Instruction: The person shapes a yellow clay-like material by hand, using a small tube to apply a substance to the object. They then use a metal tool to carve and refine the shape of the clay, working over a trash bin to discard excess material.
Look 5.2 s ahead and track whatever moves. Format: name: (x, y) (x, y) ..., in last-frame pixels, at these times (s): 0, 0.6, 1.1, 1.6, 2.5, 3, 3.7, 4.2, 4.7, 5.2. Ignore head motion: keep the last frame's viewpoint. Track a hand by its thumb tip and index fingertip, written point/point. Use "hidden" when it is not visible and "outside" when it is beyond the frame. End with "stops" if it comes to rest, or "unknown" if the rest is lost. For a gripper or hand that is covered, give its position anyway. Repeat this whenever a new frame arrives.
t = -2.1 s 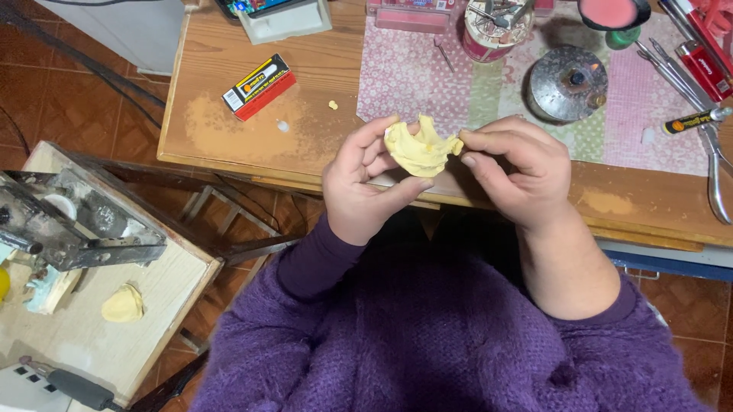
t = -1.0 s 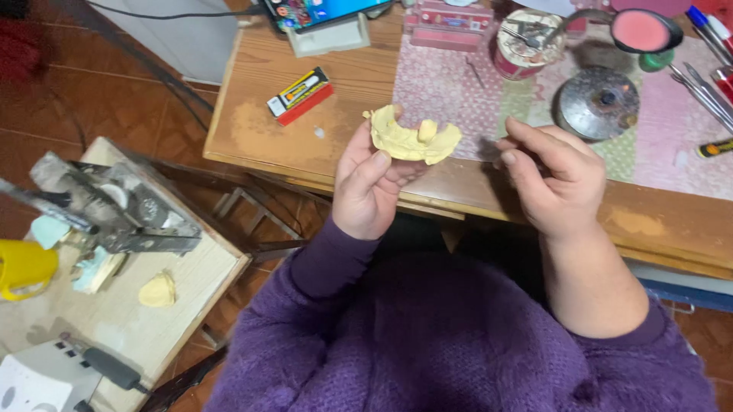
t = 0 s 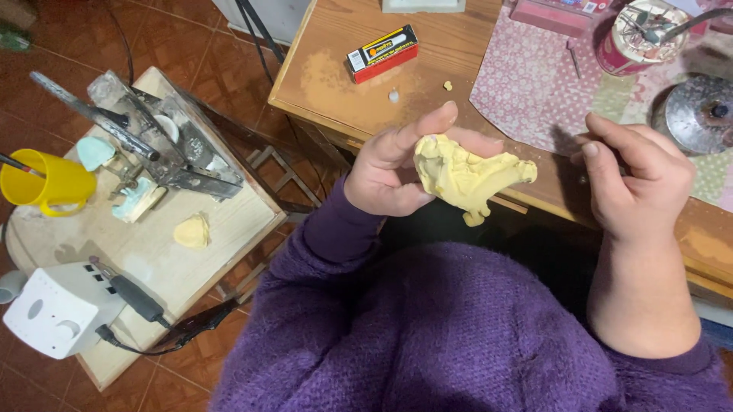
yellow dental cast: (467, 176) (344, 120) (349, 109) (416, 103) (531, 89) stops
small yellow fragment: (448, 86) (448, 86) (480, 87) (517, 88) (577, 101) (562, 99) (562, 95) (560, 93) stops
left hand: (444, 194)/(447, 110) (354, 155)/(305, 73) (361, 151)/(304, 83) (425, 153)/(378, 85) (527, 127)/(520, 92) (525, 116)/(526, 85) (528, 114)/(529, 82) (526, 115)/(528, 80) (534, 114)/(528, 80) (528, 110)/(527, 82)
right hand: (589, 141)/(594, 120) (552, 140)/(558, 132) (455, 82)/(456, 72) (526, 93)/(538, 76) (567, 121)/(575, 98) (564, 114)/(563, 97) (567, 108)/(564, 92) (565, 106)/(565, 89) (560, 108)/(562, 98) (556, 110)/(558, 97)

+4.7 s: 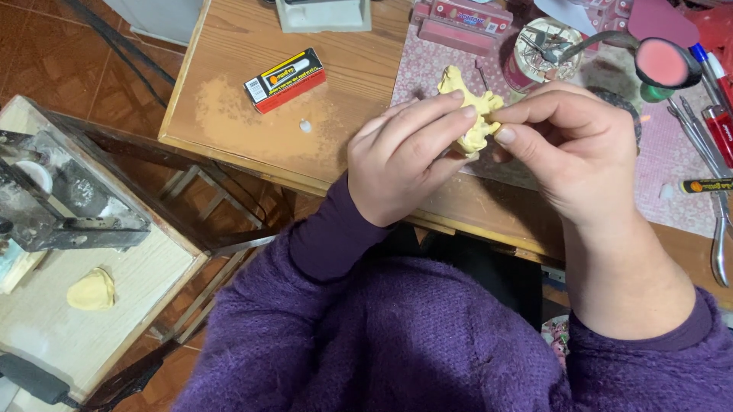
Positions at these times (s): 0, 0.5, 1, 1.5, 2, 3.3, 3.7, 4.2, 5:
yellow dental cast: (471, 110) (471, 111) (468, 111) (467, 110) (455, 104) (460, 137) (479, 125) stops
black and yellow glue tube: (708, 185) (708, 185) (708, 185) (708, 185) (708, 185) (708, 185) (708, 185) outside (565, 224)
white glue nozzle: (306, 126) (306, 126) (306, 126) (306, 126) (306, 126) (306, 126) (306, 126) (306, 126) (410, 147)
left hand: (475, 139)/(465, 111) (470, 136)/(465, 112) (466, 136)/(462, 113) (463, 139)/(459, 112) (450, 148)/(423, 72) (442, 163)/(435, 104) (386, 154)/(372, 116) (334, 142)/(318, 121) (428, 169)/(429, 142)
right hand: (500, 134)/(501, 124) (496, 135)/(498, 123) (495, 138)/(496, 123) (495, 138)/(498, 119) (543, 104)/(558, 40) (506, 123)/(494, 118) (552, 159)/(549, 140) (709, 172)/outside (519, 213)/(526, 187)

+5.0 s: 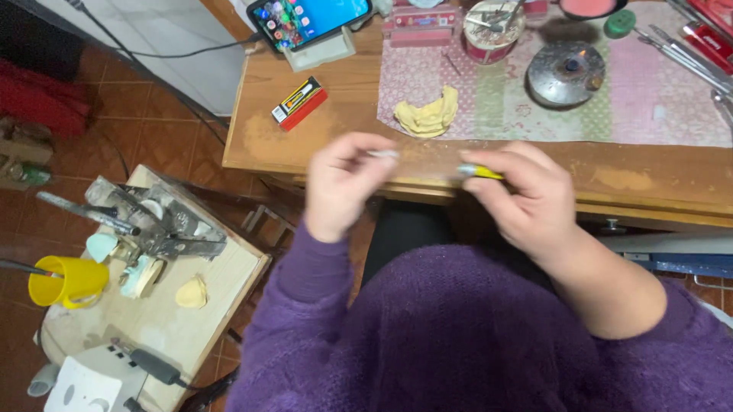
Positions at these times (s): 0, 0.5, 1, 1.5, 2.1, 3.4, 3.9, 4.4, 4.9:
black and yellow glue tube: (483, 173) (441, 184) (439, 185) (446, 184) (436, 184) (429, 211) (442, 215) (538, 188) (687, 121)
white glue nozzle: (385, 153) (433, 182) (427, 179) (423, 180) (421, 185) (416, 217) (439, 216) (544, 183) (667, 115)
red and black glue box: (299, 104) (299, 104) (299, 104) (299, 104) (299, 104) (299, 104) (299, 104) (291, 97) (446, 178)
left hand: (389, 164)/(385, 143) (426, 175)/(425, 183) (421, 174)/(424, 177) (425, 200)/(422, 165) (424, 195)/(406, 181) (428, 217)/(409, 202) (441, 228)/(415, 206) (296, 115)/(279, 90) (468, 186)/(459, 167)
right hand: (471, 180)/(470, 157) (446, 180)/(441, 165) (433, 186)/(436, 163) (443, 192)/(438, 178) (440, 193)/(443, 199) (431, 215)/(429, 226) (455, 210)/(443, 232) (534, 203)/(524, 195) (653, 119)/(683, 114)

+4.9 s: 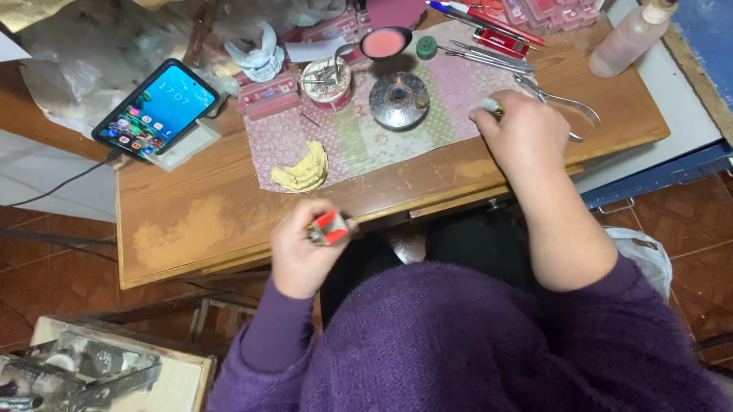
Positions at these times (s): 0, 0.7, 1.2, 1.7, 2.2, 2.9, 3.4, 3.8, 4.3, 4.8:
black and yellow glue tube: (498, 111) (401, 203) (368, 217) (367, 221) (374, 220) (363, 220) hidden hidden hidden hidden
white glue nozzle: (488, 105) (393, 194) (353, 218) (352, 224) hidden hidden hidden hidden hidden hidden
translucent glue cap: hidden (361, 231) (321, 229) (318, 239) (336, 229) (381, 206) hidden hidden hidden hidden
red and black glue box: (329, 228) (330, 245) (273, 224) (281, 247) (310, 244) (341, 240) (353, 221) outside hidden hidden
left hand: (356, 223)/(339, 210) (376, 229)/(365, 217) (323, 213)/(324, 212) (341, 231)/(333, 221) (351, 234)/(340, 222) (371, 241)/(350, 222) (390, 240)/(374, 213) (250, 211)/(215, 193) (231, 212)/(214, 203) (296, 216)/(244, 170)
right hand: (477, 114)/(496, 103) (380, 222)/(370, 221) (360, 224)/(353, 202) (365, 227)/(359, 221) (360, 231)/(358, 209) (374, 216)/(401, 187) (356, 246)/(345, 201) outside unknown

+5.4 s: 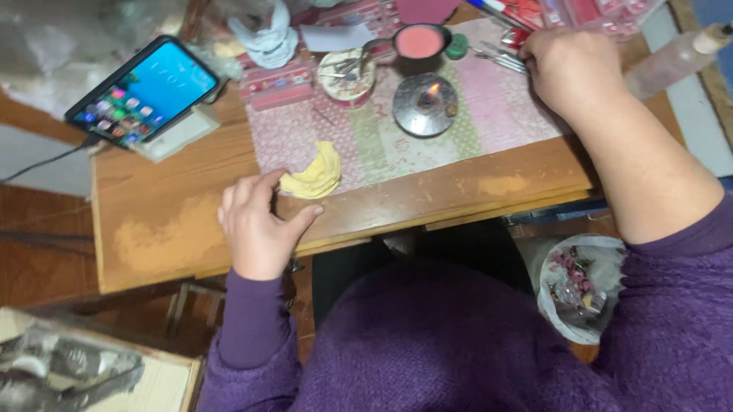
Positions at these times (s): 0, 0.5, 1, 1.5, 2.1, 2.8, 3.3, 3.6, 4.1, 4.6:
yellow dental cast: (313, 175) (308, 180) (350, 174) outside outside outside outside outside outside outside
metal carving knife: (527, 59) (529, 57) hidden hidden outside outside outside outside outside outside
left hand: (319, 210)/(284, 173) (318, 212)/(289, 177) (365, 210)/(338, 181) outside outside outside outside outside outside outside
right hand: (544, 55)/(537, 51) (551, 69)/(543, 56) unknown

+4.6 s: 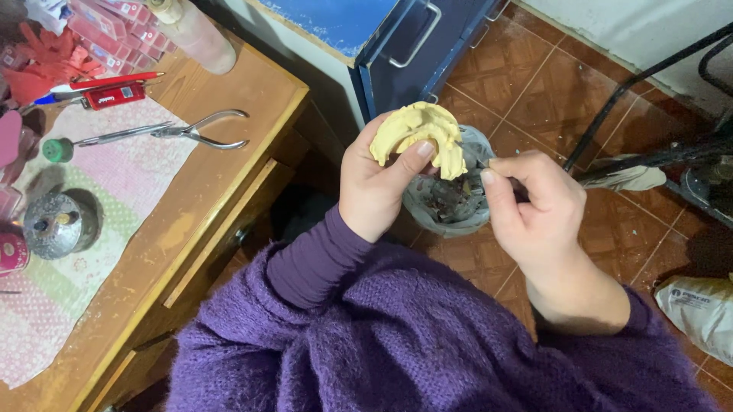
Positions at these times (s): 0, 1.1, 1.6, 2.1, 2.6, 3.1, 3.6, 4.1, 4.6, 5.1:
yellow dental cast: (424, 133) (440, 145) (426, 146) (429, 150) (425, 152) (422, 153) (419, 153) (417, 153) (417, 159) (419, 159)
metal carving knife: (484, 169) (492, 155) (508, 165) (481, 181) (477, 181) (473, 180) (469, 178) stops
left hand: (427, 149)/(415, 112) (440, 179)/(431, 106) (428, 166)/(420, 108) (434, 171)/(428, 113) (428, 170)/(427, 115) (428, 170)/(421, 118) (424, 170)/(416, 119) (435, 189)/(415, 119) (434, 188)/(414, 128) (435, 188)/(415, 125)
right hand: (490, 167)/(493, 164) (506, 161)/(508, 148) (504, 173)/(519, 157) (492, 186)/(500, 181) (486, 188)/(496, 185) (482, 187)/(491, 189) (478, 186)/(486, 187) stops

